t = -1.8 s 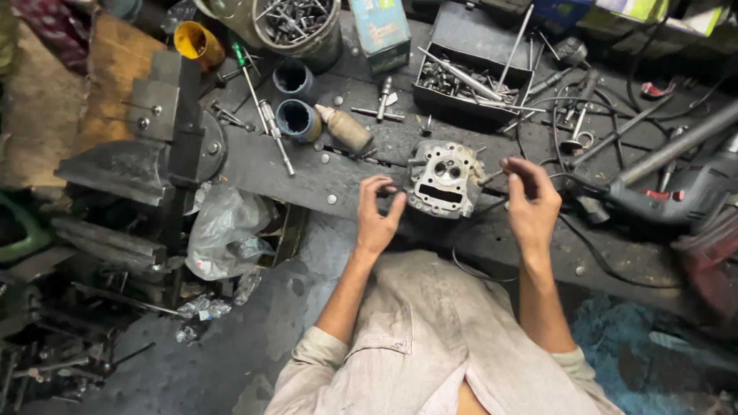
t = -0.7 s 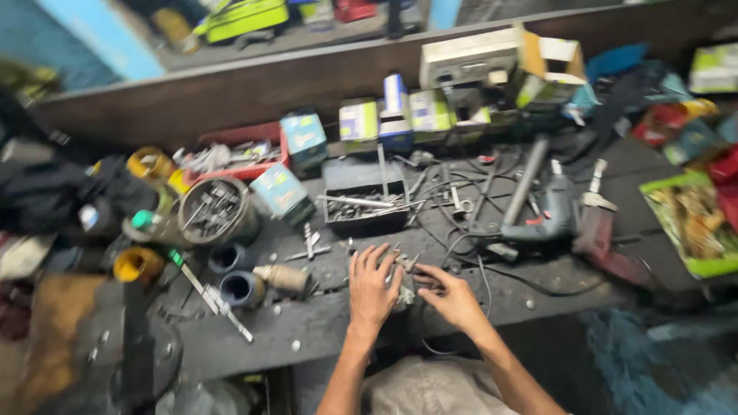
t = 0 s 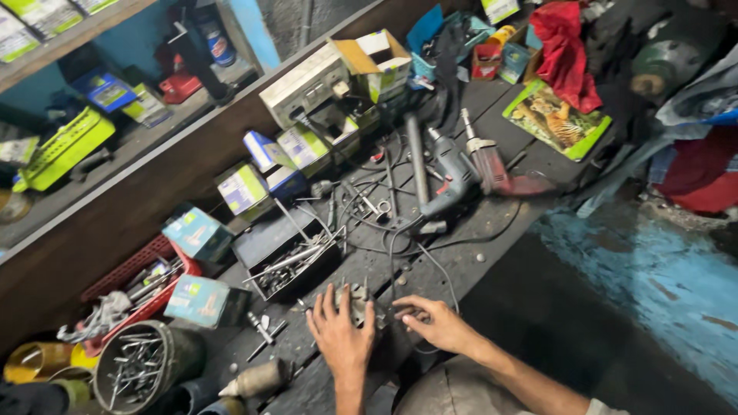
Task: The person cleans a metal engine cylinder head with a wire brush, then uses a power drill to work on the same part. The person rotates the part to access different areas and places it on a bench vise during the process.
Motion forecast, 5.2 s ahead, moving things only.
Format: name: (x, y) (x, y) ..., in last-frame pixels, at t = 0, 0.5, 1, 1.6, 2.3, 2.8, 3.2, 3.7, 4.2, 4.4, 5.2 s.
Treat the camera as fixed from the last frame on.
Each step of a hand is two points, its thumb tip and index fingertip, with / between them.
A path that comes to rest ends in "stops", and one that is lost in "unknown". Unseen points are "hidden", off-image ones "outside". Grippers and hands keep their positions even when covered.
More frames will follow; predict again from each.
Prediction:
metal engine cylinder head: (359, 309) (359, 309) (359, 309) (359, 309) (359, 309) (359, 309) (359, 309) (359, 309) (359, 309) (359, 309) (331, 360)
tan plastic squeeze bottle: (258, 379) (258, 379) (258, 379) (258, 379) (258, 379) (258, 379) (258, 379) (258, 379) (258, 379) (258, 379) outside
left hand: (369, 304)/(346, 286) (359, 286)/(324, 270) (319, 289)/(284, 292) (331, 285)/(290, 287) (329, 362)/(297, 362) (313, 370)/(297, 360) (311, 356)/(296, 351) (301, 405)/(290, 394) outside outside (221, 403)/outside
right hand: (405, 319)/(394, 304) (480, 252)/(472, 248) (546, 208)/(539, 205) (523, 234)/(513, 232) (379, 369)/(369, 363) (369, 369)/(358, 358) (370, 347)/(359, 333) (375, 346)/(360, 335) (344, 318)/(335, 308) (324, 348)/(312, 330) (320, 364)/(311, 362)

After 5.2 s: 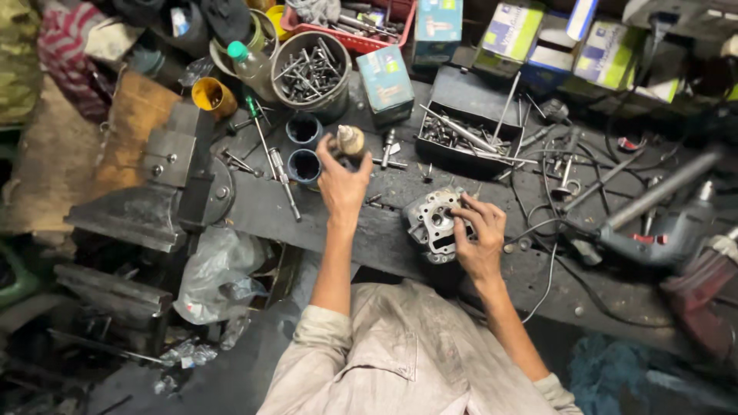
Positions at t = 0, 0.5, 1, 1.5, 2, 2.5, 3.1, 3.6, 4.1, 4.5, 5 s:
metal engine cylinder head: (442, 225) (457, 225) (464, 223) (460, 228) (456, 228) (460, 229) (461, 229) (453, 210) (449, 205) (455, 212) (438, 257)
tan plastic squeeze bottle: (348, 145) (370, 135) stops
left hand: (370, 157)/(329, 137) (383, 153)/(351, 132) (420, 203)/(420, 197) (422, 216)/(420, 198) (433, 256)/(421, 197) (440, 203)/(427, 202) (446, 221)/(432, 215) (451, 247)/(446, 232) (428, 238)/(410, 175) (442, 211)/(422, 179) (411, 302)/(407, 246)
right hand: (456, 220)/(455, 211) (467, 225)/(471, 207) (502, 225)/(506, 210) (495, 220)/(490, 210) (484, 221)/(484, 206) (484, 222)/(487, 204) (481, 241)/(502, 232) (481, 251)/(487, 239) (482, 256)/(483, 238) (498, 209)/(488, 214) (479, 291)/(476, 257)

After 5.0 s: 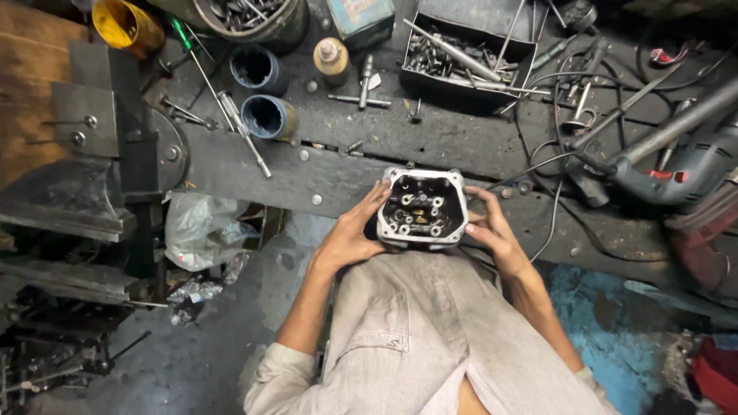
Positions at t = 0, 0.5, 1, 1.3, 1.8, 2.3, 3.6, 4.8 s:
metal engine cylinder head: (422, 209) (408, 190) (401, 206) (405, 176) (413, 164) stops
left hand: (395, 247)/(387, 189) (390, 237)/(372, 175) (351, 157)/(374, 164) (359, 159)/(358, 151) (383, 155)/(369, 119) (387, 153)/(371, 121) (395, 162)/(373, 126) (355, 184)/(356, 171)
right hand: (469, 232)/(466, 191) (455, 209)/(457, 166) (430, 185)/(415, 170) (443, 151)/(433, 134) (458, 155)/(460, 145) (452, 158)/(461, 129) (433, 175)/(425, 157) (478, 115)/(481, 101)

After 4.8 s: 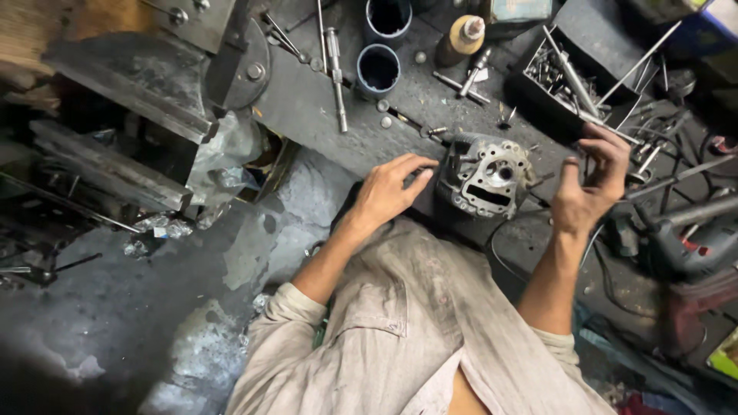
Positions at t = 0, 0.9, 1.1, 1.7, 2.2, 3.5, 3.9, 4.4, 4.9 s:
metal engine cylinder head: (487, 179) (487, 179) (493, 149) hidden hidden hidden (505, 162) (406, 142) (162, 132)
left hand: (429, 175)/(432, 163) (429, 239)/(429, 227) (428, 253)/(427, 240) (420, 249)/(415, 228) (423, 230)/(422, 205) (386, 204)/(390, 181) (342, 205)/(346, 185) (359, 222)/(341, 182) (183, 180)/(124, 149)
right hand: (571, 158)/(584, 146) (520, 153)/(529, 129) (500, 131)/(516, 108) (435, 121)/(455, 98) (362, 153)/(377, 132) (384, 121)/(398, 95) (513, 167)/(532, 147) (425, 174)/(451, 152) (154, 115)/(161, 54)

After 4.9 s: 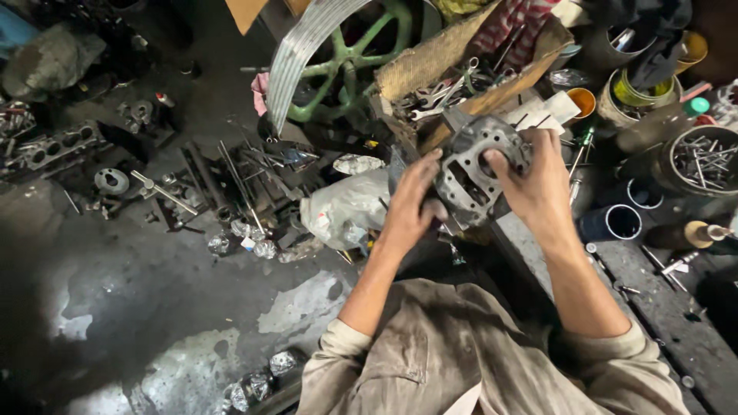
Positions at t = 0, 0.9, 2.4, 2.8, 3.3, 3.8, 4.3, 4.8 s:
metal engine cylinder head: (479, 171) (497, 189) (478, 212) (489, 205) (496, 191) (515, 179) (501, 179) (464, 186)
steel bench vise handle: hidden hidden hidden hidden (388, 230) (422, 234) (393, 217) (382, 242)
left hand: (446, 203)/(436, 163) (489, 253)/(436, 170) (465, 271)/(420, 185) (470, 269)/(420, 194) (393, 236)/(385, 203) (430, 235)/(426, 217) (394, 222)/(363, 183) (387, 213)/(385, 196)
right hand: (483, 159)/(519, 137) (525, 219)/(547, 187) (506, 245)/(538, 210) (519, 246)/(561, 185) (520, 229)/(541, 181) (533, 216)/(553, 177) (526, 211)/(540, 173) (500, 210)/(506, 169)

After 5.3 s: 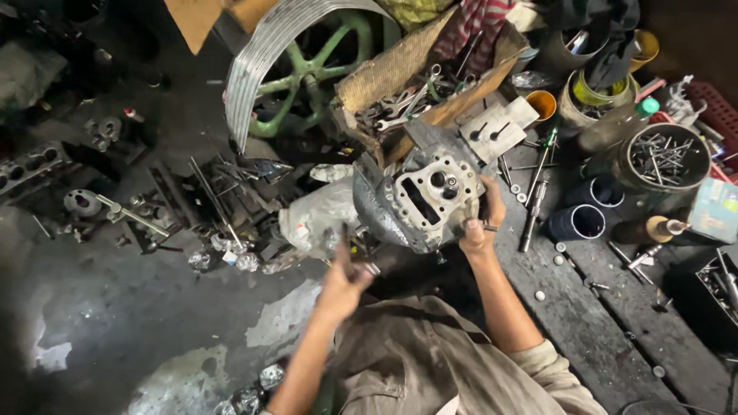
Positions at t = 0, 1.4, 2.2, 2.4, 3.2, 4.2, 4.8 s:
steel bench vise handle: (360, 261) (357, 250) (355, 252) (381, 277) (370, 264) (371, 270) (323, 212)
left hand: (370, 275)/(340, 227) (366, 238)/(360, 215) (364, 230)/(361, 208) (388, 289)/(373, 253) (381, 268)/(380, 251) (373, 268)/(373, 261) (328, 188)/(316, 163)
right hand: (473, 217)/(476, 177) (466, 222)/(467, 181) (467, 226)/(469, 185) (463, 227)/(468, 184) (456, 223)/(464, 183) (462, 222)/(467, 185) (461, 219)/(468, 179)

